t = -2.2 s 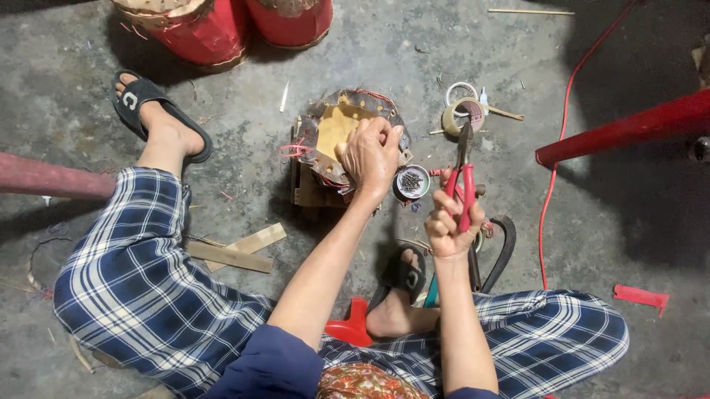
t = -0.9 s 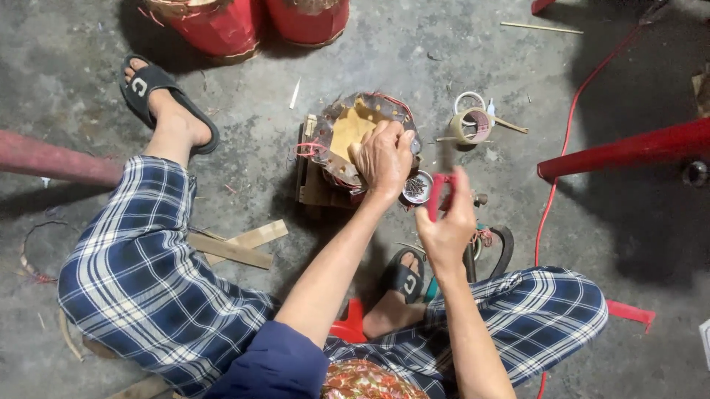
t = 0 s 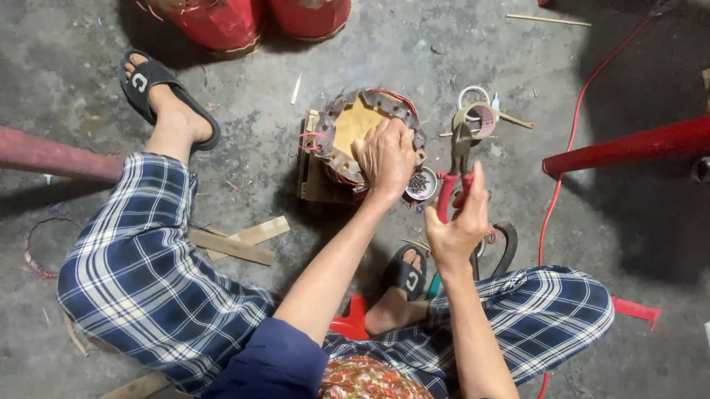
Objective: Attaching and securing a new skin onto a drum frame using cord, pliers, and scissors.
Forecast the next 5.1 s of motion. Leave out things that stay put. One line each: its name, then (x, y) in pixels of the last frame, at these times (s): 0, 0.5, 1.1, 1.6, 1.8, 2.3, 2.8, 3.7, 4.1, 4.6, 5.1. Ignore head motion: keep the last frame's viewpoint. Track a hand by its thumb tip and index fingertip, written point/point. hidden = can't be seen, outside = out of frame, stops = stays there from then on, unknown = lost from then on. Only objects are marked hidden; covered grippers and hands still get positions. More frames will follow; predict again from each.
red-handled pliers: (458, 172) (432, 169) (481, 163) (461, 165) (455, 166) (453, 166) (459, 166) stops
left hand: (409, 129)/(407, 140) (413, 132)/(408, 140) (407, 132)/(406, 110) (418, 128)/(406, 102) (421, 127)/(400, 107) (430, 123)/(415, 133) (416, 120)/(409, 129) (418, 127)/(412, 132) (418, 128)/(411, 134) (420, 132)/(413, 137) (417, 140)/(410, 142)
right hand: (434, 200)/(480, 158) (426, 208)/(446, 160) (447, 197)/(486, 162) (431, 197)/(464, 163) stops

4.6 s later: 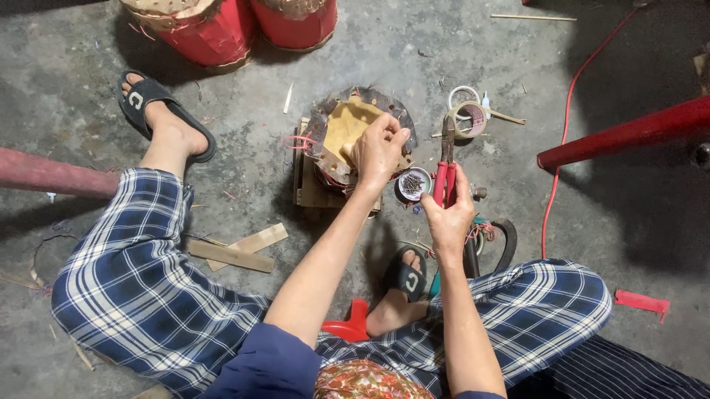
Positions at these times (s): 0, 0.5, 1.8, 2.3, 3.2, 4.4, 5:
red-handled pliers: (446, 163) (447, 164) (442, 183) (426, 180) (431, 228) stops
left hand: (406, 132)/(400, 137) (405, 140)/(398, 142) (402, 141)/(395, 146) (399, 141)/(391, 141) (304, 150)/(301, 128) (310, 143)/(305, 132) (317, 145)/(311, 133)
right hand: (423, 195)/(453, 163) (423, 195)/(453, 164) (422, 210)/(456, 165) (413, 209)/(437, 167) (418, 235)/(440, 236) (390, 168)/(415, 142) (391, 166)/(413, 143)

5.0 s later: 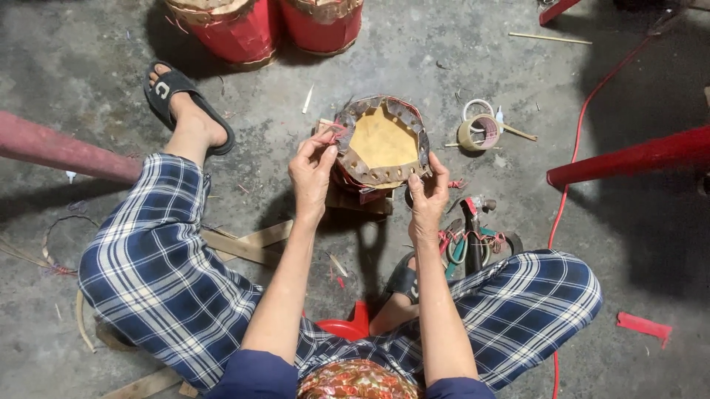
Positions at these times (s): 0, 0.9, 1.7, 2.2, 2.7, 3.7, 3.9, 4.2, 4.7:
black-handled hammer: (473, 236) (473, 236) (473, 236) (473, 236) (473, 236) (473, 236) (473, 236) (488, 249) (475, 230)
left hand: (338, 148)/(332, 135) (335, 148)/(318, 117) (349, 152)/(320, 119) (332, 148)/(304, 122) (280, 155)/(276, 143) (260, 134)/(250, 119) (266, 133)/(259, 120) (271, 135)/(267, 121) (279, 132)/(276, 119)
right hand: (408, 173)/(432, 152) (407, 173)/(431, 152) (427, 169)/(438, 151) (446, 166)/(449, 152) (463, 167)/(462, 162) (497, 280)/(497, 279) (456, 267)/(457, 269) (472, 265)/(486, 270) (446, 242)/(450, 252)

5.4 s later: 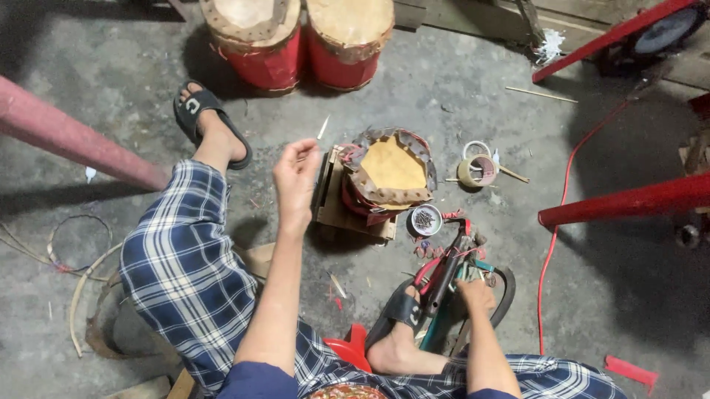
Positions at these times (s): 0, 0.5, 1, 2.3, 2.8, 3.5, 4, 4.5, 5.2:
scissors with pale looped handles: (470, 277) (508, 269) (483, 194) (377, 178) (388, 178) (475, 274) (466, 269) stops
left hand: (319, 153)/(313, 140) (333, 161)/(321, 140) (352, 155)/(354, 149) (354, 151)/(354, 151) (306, 129)/(310, 130) (333, 154)/(325, 143) (347, 159)/(343, 145) (351, 164)/(344, 147) (299, 164)/(295, 158)
right hand: (459, 281)/(471, 289) (507, 276)/(513, 284) (474, 213)/(485, 211) (364, 198)/(391, 175) (382, 175)/(405, 171) (459, 277)/(462, 289) (454, 183)/(467, 171) (415, 177)/(434, 158) (448, 203)/(443, 207)

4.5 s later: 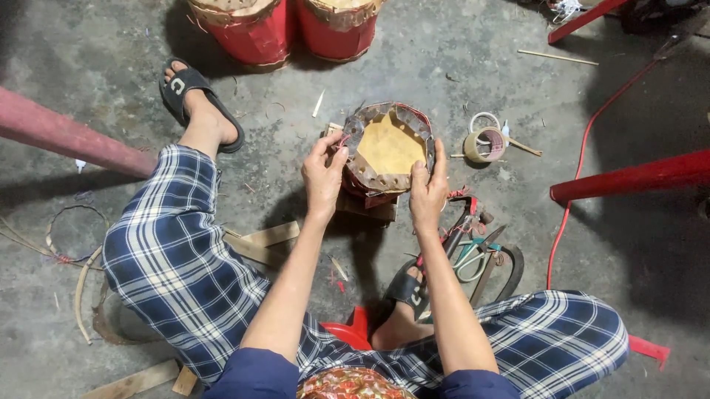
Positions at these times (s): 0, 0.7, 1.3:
left hand: (348, 150)/(340, 131) (292, 152)/(290, 145) (277, 178)/(279, 165)
right hand: (418, 161)/(439, 139) (460, 184)/(455, 188) (416, 190)/(408, 191)

